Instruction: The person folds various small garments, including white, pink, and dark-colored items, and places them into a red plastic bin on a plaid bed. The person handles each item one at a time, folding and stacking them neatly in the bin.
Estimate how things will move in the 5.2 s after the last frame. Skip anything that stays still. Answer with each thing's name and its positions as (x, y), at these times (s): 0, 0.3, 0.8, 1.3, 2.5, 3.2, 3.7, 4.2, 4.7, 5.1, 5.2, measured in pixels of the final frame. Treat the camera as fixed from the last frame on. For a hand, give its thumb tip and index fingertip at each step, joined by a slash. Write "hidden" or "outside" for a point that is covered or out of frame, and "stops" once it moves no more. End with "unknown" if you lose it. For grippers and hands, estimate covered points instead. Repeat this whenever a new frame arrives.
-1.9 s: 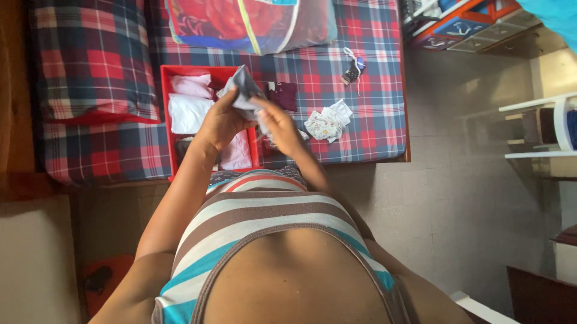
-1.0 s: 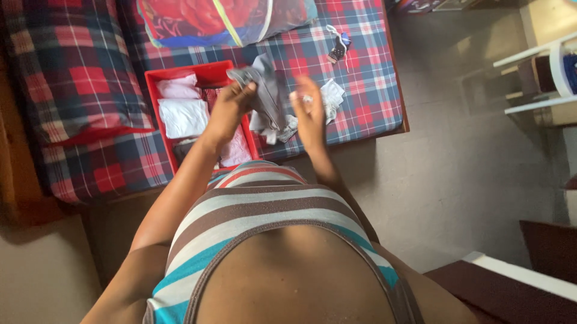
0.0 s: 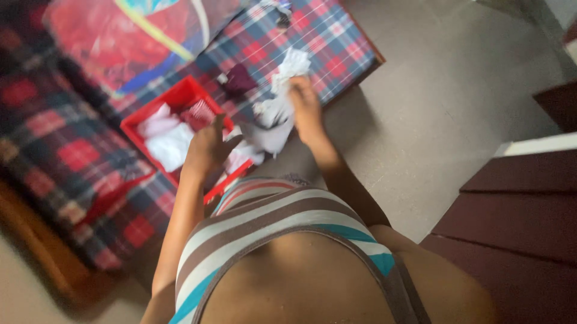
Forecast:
grey butterfly-print garment: (270, 131) (264, 122) (295, 77) (344, 5) (335, 119) (300, 119) (288, 94) (262, 103) (224, 140) (229, 151) (230, 151)
left hand: (243, 130)/(231, 113) (263, 99)/(257, 88) (318, 45)/(322, 42) (332, 91)/(335, 84) (305, 99)/(304, 89) (267, 101)/(272, 102) (261, 103)/(262, 98) (197, 81)/(187, 75) (188, 180)/(181, 176) (228, 190)/(222, 179) (230, 183)/(220, 173)
right hand: (287, 91)/(284, 86) (267, 83)/(264, 81) (304, 59)/(304, 55) outside (356, 99)/(349, 97) (351, 106)/(344, 110) (333, 94)/(328, 80) (328, 72)/(328, 66) (282, 161)/(278, 151) (256, 172)/(258, 167) (251, 175)/(254, 169)

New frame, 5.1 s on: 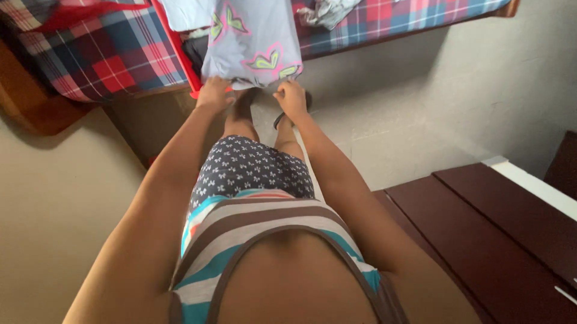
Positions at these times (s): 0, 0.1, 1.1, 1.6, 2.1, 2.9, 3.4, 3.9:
grey butterfly-print garment: (252, 45) (253, 45) (266, 185) (301, 226) (295, 209) (114, 136) (110, 103) (75, 53)
left hand: (232, 99)/(229, 81) (237, 90)/(229, 71) (289, 165)/(289, 155) (311, 215)/(317, 209) (278, 234)/(280, 237) (21, 107)/outside (54, 30)/outside unknown
right hand: (275, 94)/(281, 90) (268, 95)/(275, 89) (290, 142)/(295, 133) (325, 184)/(326, 171) (321, 147)/(324, 137) (101, 75)/(105, 60) outside (200, 10)/outside

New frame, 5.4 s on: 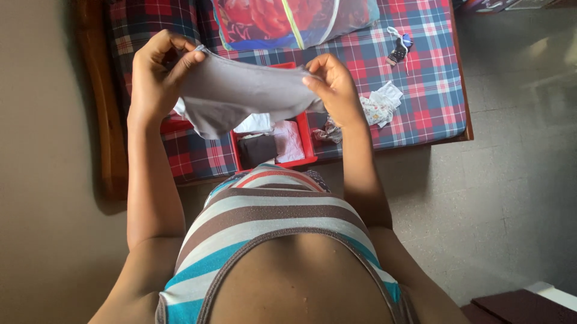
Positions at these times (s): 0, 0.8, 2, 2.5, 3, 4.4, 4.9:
grey butterfly-print garment: (245, 92) (268, 100) (263, 105) (292, 99) (293, 96) (352, 114) (363, 117)
left hand: (204, 56)/(195, 55) (257, 68)/(252, 68) (275, 75)/(275, 68) (256, 86)/(257, 74) (256, 71)/(272, 66) (329, 116)/(339, 112) (335, 126)/(335, 123)
right hand: (306, 81)/(312, 70) (288, 69)/(294, 61) (278, 86)/(282, 69) (294, 79)/(307, 76) (325, 70)/(325, 68) (403, 63)/(401, 81) (416, 73)/(409, 88)

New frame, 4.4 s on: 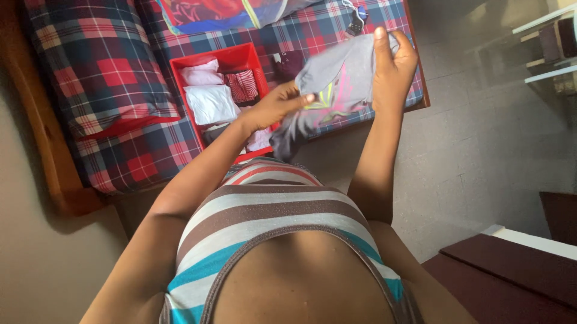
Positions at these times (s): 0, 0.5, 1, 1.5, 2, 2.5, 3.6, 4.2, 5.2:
grey butterfly-print garment: (332, 88) (342, 91) (315, 72) (295, 71) (294, 70) (265, 93) (258, 94) (253, 76) (237, 99)
left hand: (308, 93)/(317, 88) (314, 102)/(314, 99) (286, 75)/(278, 73) (268, 81)/(267, 53) (257, 74)/(263, 63) (249, 59)/(260, 58) (244, 62)/(254, 65) (226, 65)/(247, 61) (210, 84)/(223, 82)
right hand: (381, 31)/(379, 50) (392, 41)/(386, 57) (352, 62)/(356, 45) (318, 58)/(337, 17) (323, 42)/(333, 18) (321, 60)/(280, 60) (287, 72)/(271, 65) (247, 82)/(246, 67) (264, 89)/(264, 86)

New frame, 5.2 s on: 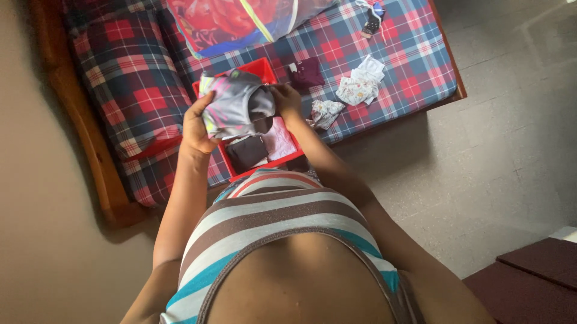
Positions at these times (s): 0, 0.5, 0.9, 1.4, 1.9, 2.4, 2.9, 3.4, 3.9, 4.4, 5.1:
grey butterfly-print garment: (238, 104) (230, 111) (232, 115) (226, 117) (209, 115) (181, 107) (175, 100) (206, 89) (230, 88) (227, 93) (196, 127)
left hand: (210, 93)/(224, 89) (199, 103)/(213, 100) (202, 107)/(214, 105) (199, 112)/(210, 109) (176, 114)/(189, 109) (147, 108)/(159, 100) (142, 97)/(155, 91) (238, 89)/(214, 89) (220, 87)/(204, 79) (212, 99)/(229, 92) (188, 131)/(205, 118)
right hand: (272, 89)/(272, 86) (271, 96)/(272, 92) (265, 114)/(264, 107) (271, 97)/(275, 90) (253, 125)/(250, 118) (230, 138)/(225, 132) (236, 102)/(238, 101) (248, 85)/(207, 92) (258, 87)/(242, 79) (240, 104)/(230, 96) (206, 130)/(200, 118)

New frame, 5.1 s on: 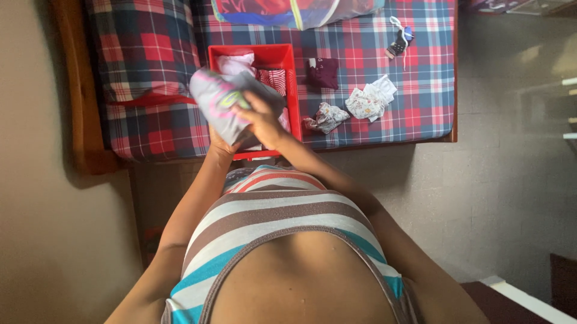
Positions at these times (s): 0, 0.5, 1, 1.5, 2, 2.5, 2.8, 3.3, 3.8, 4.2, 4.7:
grey butterfly-print garment: (231, 102) (253, 111) (243, 81) (216, 47) (221, 51) (233, 52) stops
maroon garment with white print: (322, 73) (322, 73) (322, 73) (322, 73) (322, 73) (322, 73) (322, 73) (318, 66) (273, 63) (251, 69) (272, 58)
left hand: (210, 102)/(230, 93) (243, 114)/(260, 104) (226, 78)/(233, 73) (206, 56)/(201, 51) (216, 66)/(209, 52) (224, 70)/(219, 56) (247, 74)/(243, 59) (286, 86)/(284, 78) (263, 78)/(268, 79) (239, 82)/(245, 79) (249, 83)/(248, 81)
right hand: (238, 108)/(232, 93) (274, 106)/(284, 97) (260, 83)/(261, 78) (225, 47)/(227, 46) (227, 52)/(232, 48) (242, 59)/(241, 50) (312, 78)/(313, 82) (313, 63)/(318, 65) (281, 74)/(292, 64) (264, 68)/(272, 61) (273, 61)/(284, 55)

